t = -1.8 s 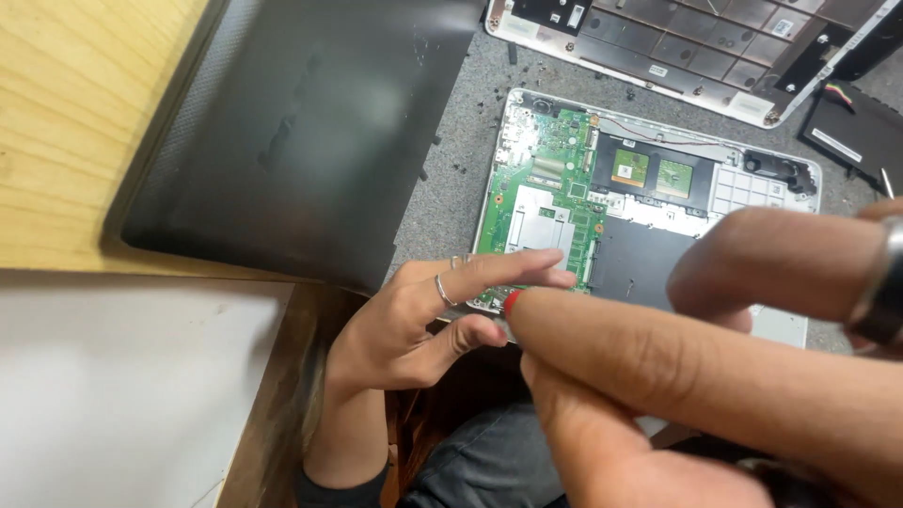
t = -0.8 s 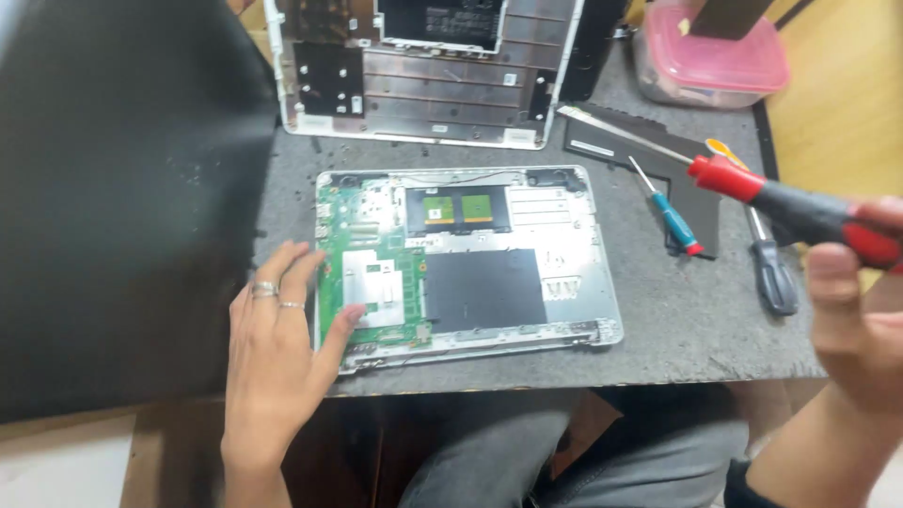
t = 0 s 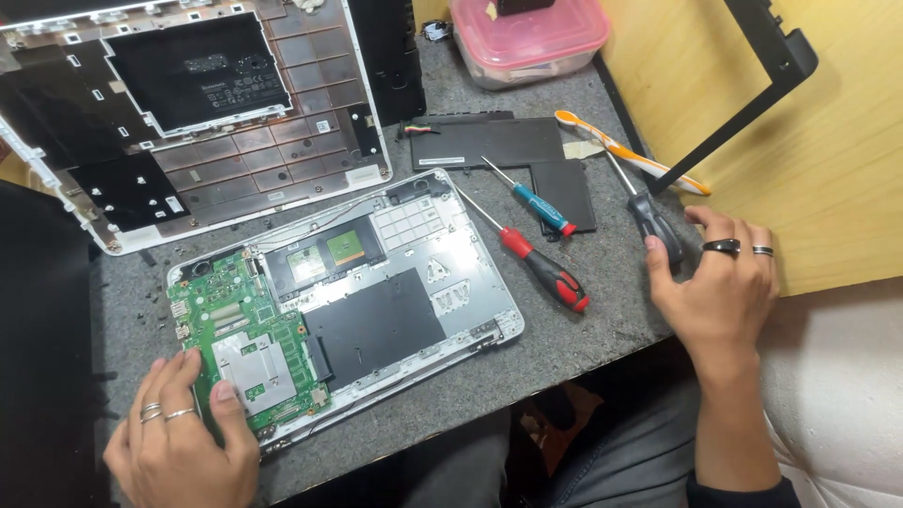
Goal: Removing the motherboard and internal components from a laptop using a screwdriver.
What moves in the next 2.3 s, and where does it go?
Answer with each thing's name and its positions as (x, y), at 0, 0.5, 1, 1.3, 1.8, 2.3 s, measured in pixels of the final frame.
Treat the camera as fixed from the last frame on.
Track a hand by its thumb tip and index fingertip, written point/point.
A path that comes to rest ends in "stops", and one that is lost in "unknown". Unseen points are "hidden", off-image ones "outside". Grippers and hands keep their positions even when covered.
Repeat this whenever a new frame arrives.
left hand: (218, 381)/(200, 358) (221, 391)/(193, 357) (228, 400)/(191, 364) (285, 429)/(190, 367) (326, 444)/(210, 370) (327, 445)/(211, 368)
right hand: (656, 242)/(687, 217) (652, 257)/(680, 223) (659, 264)/(685, 228) stops

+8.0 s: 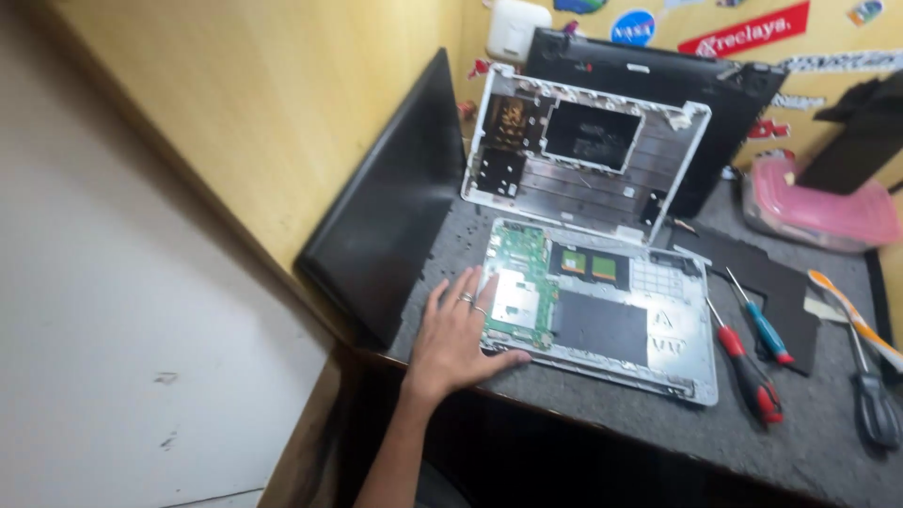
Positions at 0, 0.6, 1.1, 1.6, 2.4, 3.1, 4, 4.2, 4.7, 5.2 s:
blue precision screwdriver: hidden (488, 287) (480, 284) (483, 283) (474, 303) (637, 204) (839, 319) (803, 302) (757, 309) (757, 309)
long red screwdriver with grey grip inset: hidden hidden hidden hidden (215, 420) (486, 252) (511, 232) (514, 228) (518, 245) (500, 233)
left hand: (527, 363)/(493, 277) (483, 330)/(489, 332) (473, 324)/(478, 326) (474, 324)/(479, 325) (474, 324)/(471, 312) (484, 268)/(468, 273) (488, 259)/(482, 249) (497, 257)/(482, 243) (510, 281)/(520, 258) (483, 337)/(500, 316)

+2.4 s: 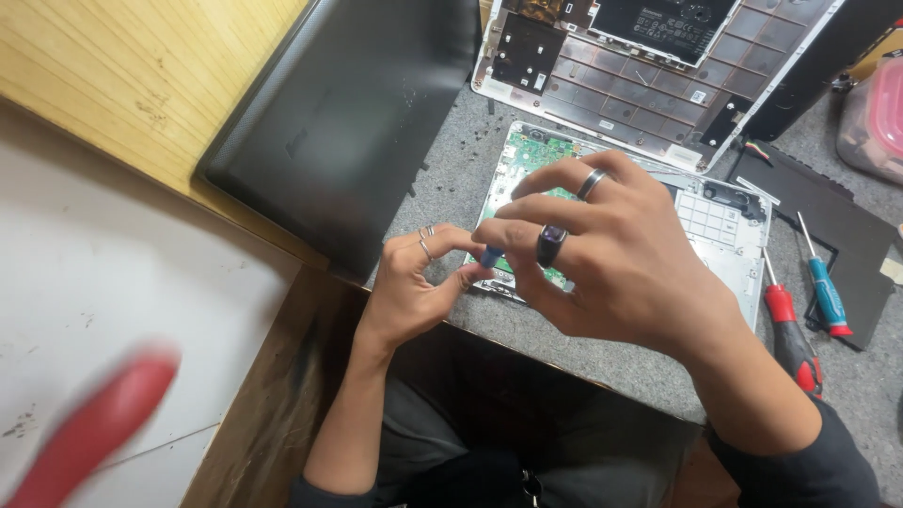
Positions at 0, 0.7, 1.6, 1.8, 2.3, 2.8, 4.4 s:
blue precision screwdriver: (491, 255) (764, 113) outside outside (882, 282) stops
long red screwdriver with grey grip inset: (78, 430) (514, 173) (555, 144) (567, 143) (591, 187) (569, 168) (509, 185)
left hand: (485, 266)/(484, 252) (507, 190)/(483, 194) (513, 179)/(507, 165) (529, 181)/(509, 158) (544, 220)/(566, 188) (496, 286)/(522, 260) (477, 265)/(486, 262)
right hand: (502, 237)/(480, 238) (824, 92)/(813, 76) outside outside (589, 162)/(649, 88) (589, 77)/(630, 92) (488, 156)/(535, 111)

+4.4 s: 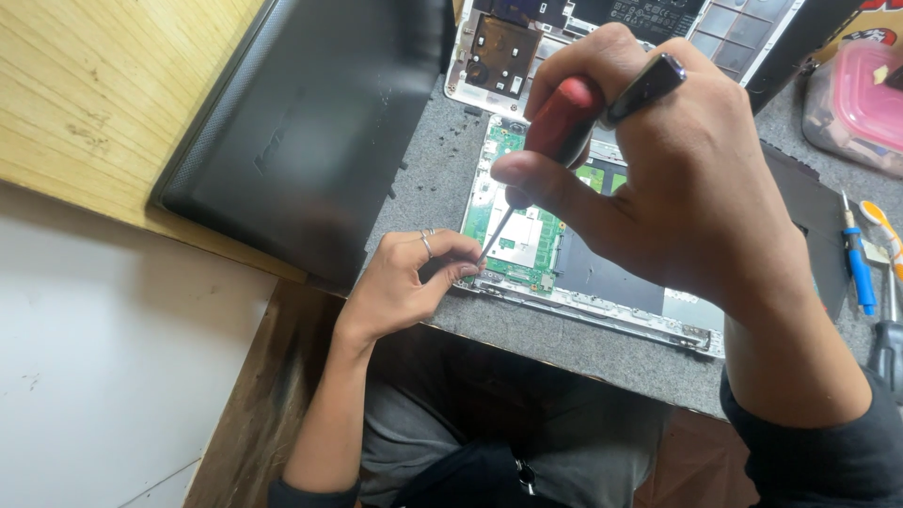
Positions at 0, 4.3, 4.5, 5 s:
long red screwdriver with grey grip inset: (522, 190) (541, 217) (517, 243) (538, 249)
left hand: (473, 265)/(482, 262) (504, 261)/(507, 253) (519, 270)/(492, 271) (515, 289)/(521, 274)
right hand: (493, 158)/(545, 108) (809, 167)/(806, 224) (545, 224)/(522, 183) (599, 248)/(605, 243)

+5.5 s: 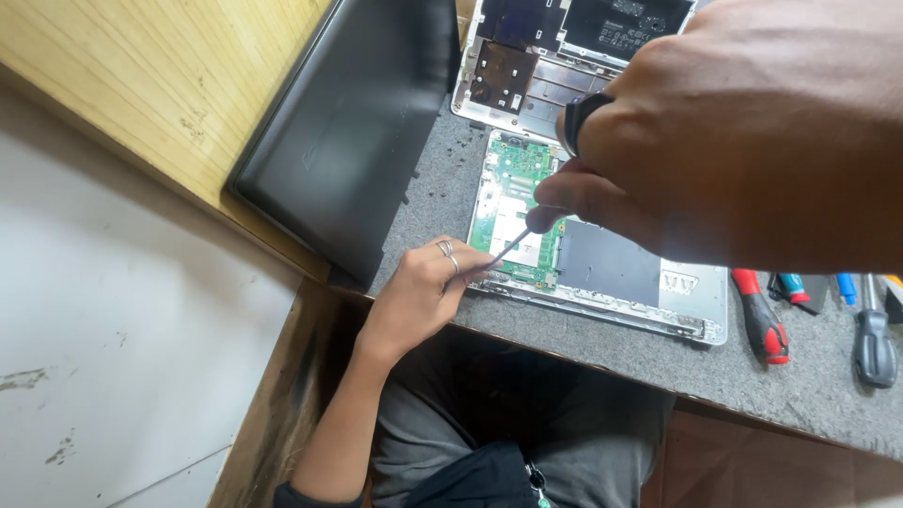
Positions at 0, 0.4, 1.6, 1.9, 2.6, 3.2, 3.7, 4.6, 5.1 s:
long red screwdriver with grey grip inset: (542, 219) (515, 212) (533, 216) (539, 218) (756, 71) (691, 122) (705, 132) (664, 150) (648, 180)
left hand: (482, 276)/(496, 260) (479, 272)/(487, 265) (472, 271)/(460, 276) (486, 271)/(487, 268) (549, 181)/(524, 136) (527, 128)/(512, 145) (502, 142)/(496, 148) (516, 188)/(513, 174) (486, 246)/(496, 240)
right hand: (545, 207)/(672, 204) (608, 153)/(527, 220) unknown

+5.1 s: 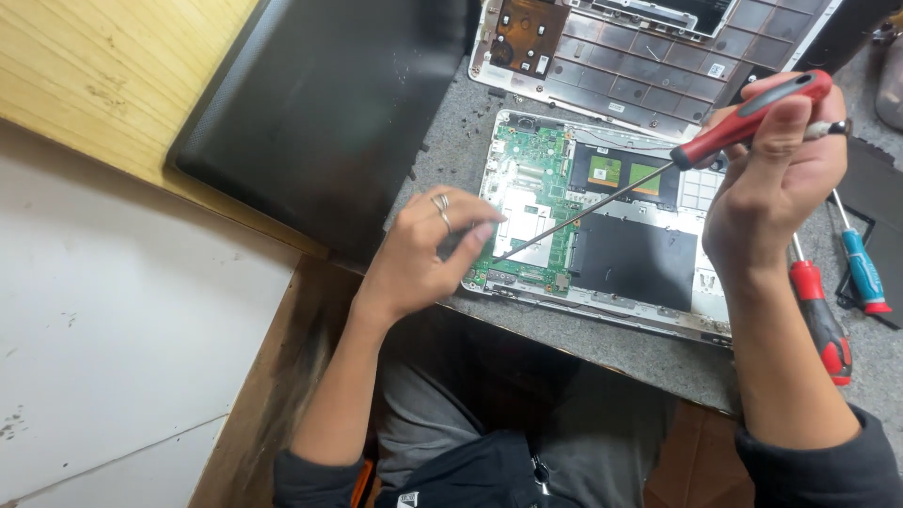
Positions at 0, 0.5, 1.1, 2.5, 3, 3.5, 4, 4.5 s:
long red screwdriver with grey grip inset: (683, 158) (643, 190) (641, 166) (527, 181) (523, 188) (525, 193) (522, 219) (397, 215)
left hand: (488, 229)/(501, 223) (466, 271)/(481, 251) (458, 273)/(493, 227) (466, 275)/(478, 274) (466, 273)/(478, 272) (465, 273)/(479, 271) (463, 272)/(474, 273) (450, 270)/(479, 271)
right hand: (793, 100)/(754, 98) (746, 154)/(734, 119) (779, 109)/(711, 99) (550, 129)/(582, 74) (539, 143)/(574, 91) (539, 171)/(575, 96) (577, 197)/(529, 184) (442, 270)/(429, 198)

